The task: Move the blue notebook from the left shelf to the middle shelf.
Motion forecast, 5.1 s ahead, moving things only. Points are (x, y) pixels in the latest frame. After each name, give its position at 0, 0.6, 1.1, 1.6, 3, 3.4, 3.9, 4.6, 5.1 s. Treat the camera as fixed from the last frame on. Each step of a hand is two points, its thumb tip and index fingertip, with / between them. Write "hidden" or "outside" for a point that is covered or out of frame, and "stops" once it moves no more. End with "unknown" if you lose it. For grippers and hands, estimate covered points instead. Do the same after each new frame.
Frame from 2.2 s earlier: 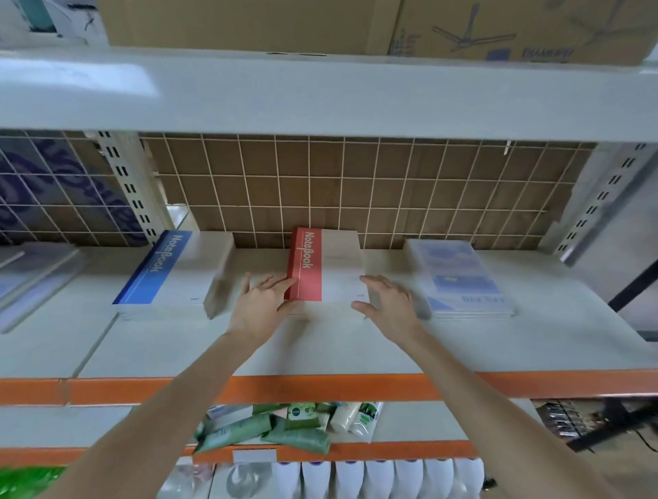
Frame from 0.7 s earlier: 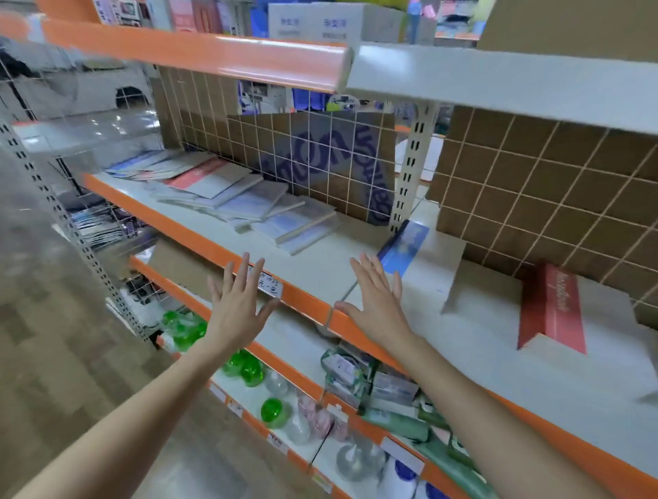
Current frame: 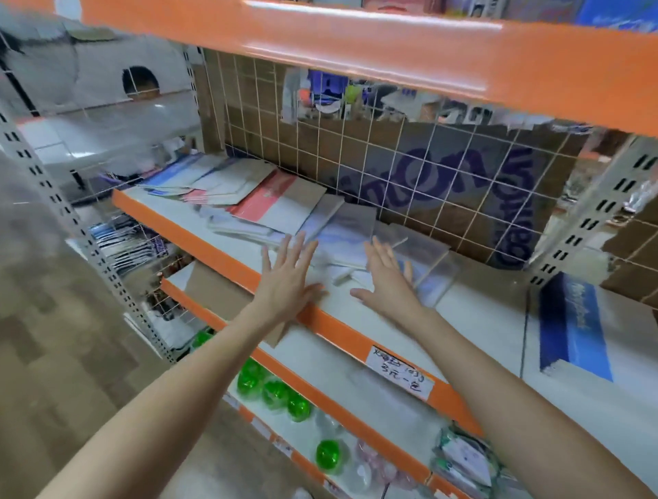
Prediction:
pale lavender notebook: (347, 233) (347, 233) (343, 245) (363, 297) outside outside outside outside outside
left hand: (323, 280)/(312, 234) (333, 281)/(331, 236) (311, 276)/(330, 252) (315, 318)/(356, 296) outside outside outside outside outside
right hand: (349, 288)/(366, 239) (347, 273)/(352, 238) (357, 282)/(349, 251) (376, 350)/(373, 305) outside outside outside outside outside

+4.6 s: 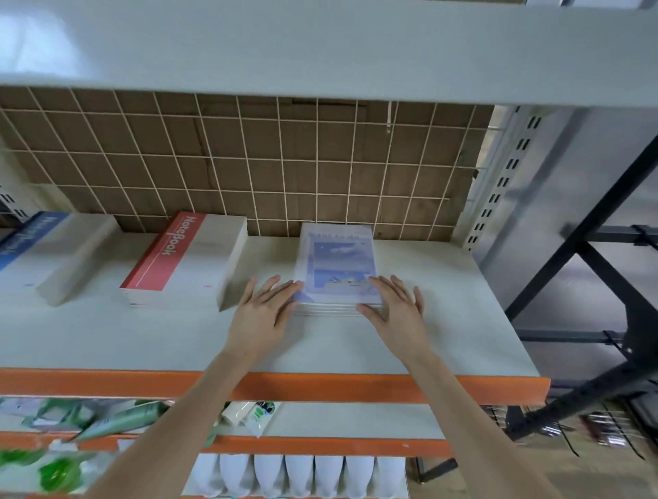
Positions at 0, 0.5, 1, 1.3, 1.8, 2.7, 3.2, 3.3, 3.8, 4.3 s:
left hand: (293, 300)/(295, 290) (300, 300)/(292, 290) (228, 300)/(216, 280) outside outside outside outside outside outside outside
right hand: (360, 302)/(370, 276) (360, 304)/(368, 275) (278, 295)/(287, 251) (74, 347)/(77, 293) outside outside outside outside outside outside

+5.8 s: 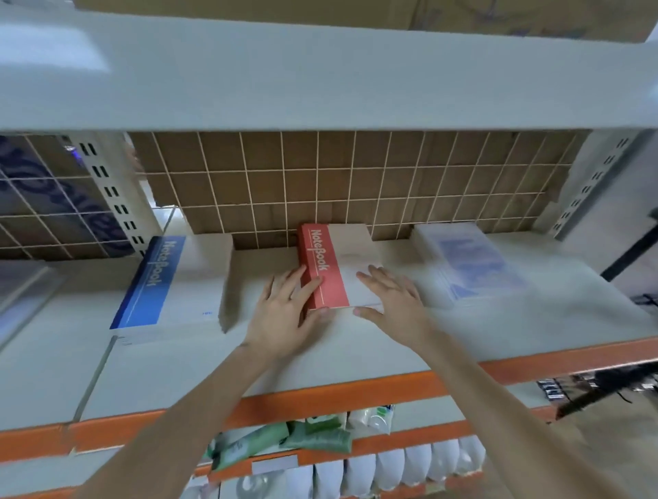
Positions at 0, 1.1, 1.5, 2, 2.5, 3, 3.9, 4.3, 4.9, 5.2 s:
left hand: (323, 306)/(319, 272) (318, 301)/(310, 272) (318, 300)/(309, 272) (318, 301)/(309, 275) (300, 320)/(272, 286) outside outside outside outside outside
right hand: (353, 305)/(358, 269) (376, 295)/(378, 275) (377, 295)/(378, 274) (376, 294)/(379, 274) (359, 302)/(367, 266) (37, 421)/(42, 356) outside outside outside outside

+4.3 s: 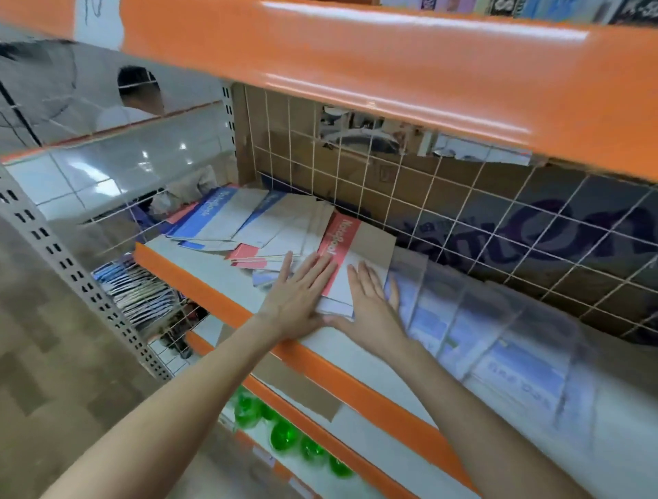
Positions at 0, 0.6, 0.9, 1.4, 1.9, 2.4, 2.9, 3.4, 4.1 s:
red and white notebook: (353, 257) (353, 257) (353, 257) (350, 265) (377, 322) outside outside outside outside
left hand: (341, 316)/(335, 256) (326, 327)/(333, 279) (333, 311)/(339, 252) (333, 315)/(336, 264) (345, 356)/(377, 324) outside unknown
right hand: (321, 312)/(352, 261) (335, 328)/(355, 285) (325, 318)/(361, 265) (322, 319)/(358, 268) (396, 392)/(388, 327) outside unknown

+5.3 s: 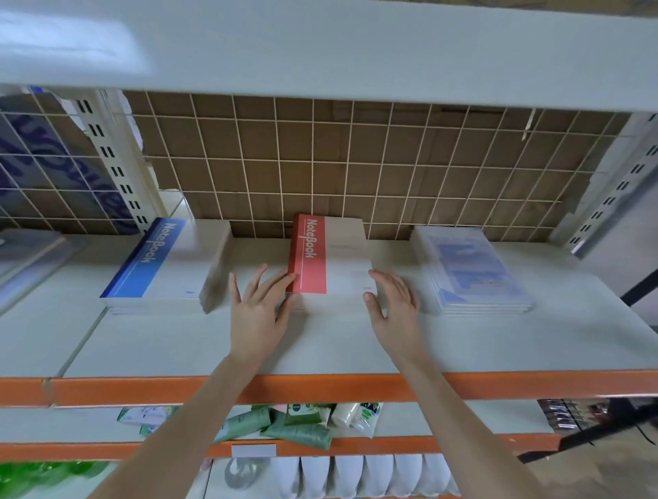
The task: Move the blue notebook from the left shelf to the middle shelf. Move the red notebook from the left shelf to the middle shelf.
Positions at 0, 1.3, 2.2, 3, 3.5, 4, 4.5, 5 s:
blue and white notebook: outside outside outside outside outside outside outside (157, 283)
left hand: (292, 294)/(292, 280) outside outside outside outside outside outside (81, 318)/(117, 288)
right hand: (370, 292)/(371, 273) (18, 345)/(15, 299) outside outside outside outside outside (147, 327)/(162, 291)

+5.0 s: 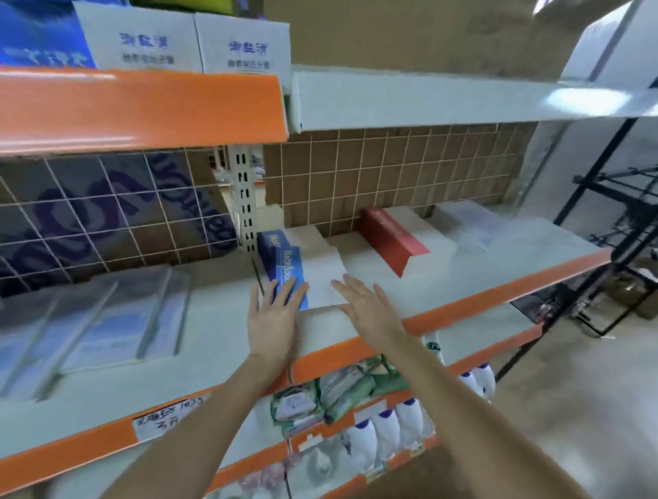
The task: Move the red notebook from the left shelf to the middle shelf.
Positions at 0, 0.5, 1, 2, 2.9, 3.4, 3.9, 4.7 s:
blue and white notebook: (308, 277) (307, 263) (304, 260) (297, 257) (297, 257) hidden hidden hidden
left hand: (279, 314)/(300, 282) (311, 291)/(282, 274) (296, 294)/(278, 281) (289, 293)/(278, 288) outside outside outside outside
right hand: (341, 302)/(334, 276) (333, 295)/(329, 267) (339, 284)/(339, 263) (342, 278)/(335, 261) outside outside outside outside

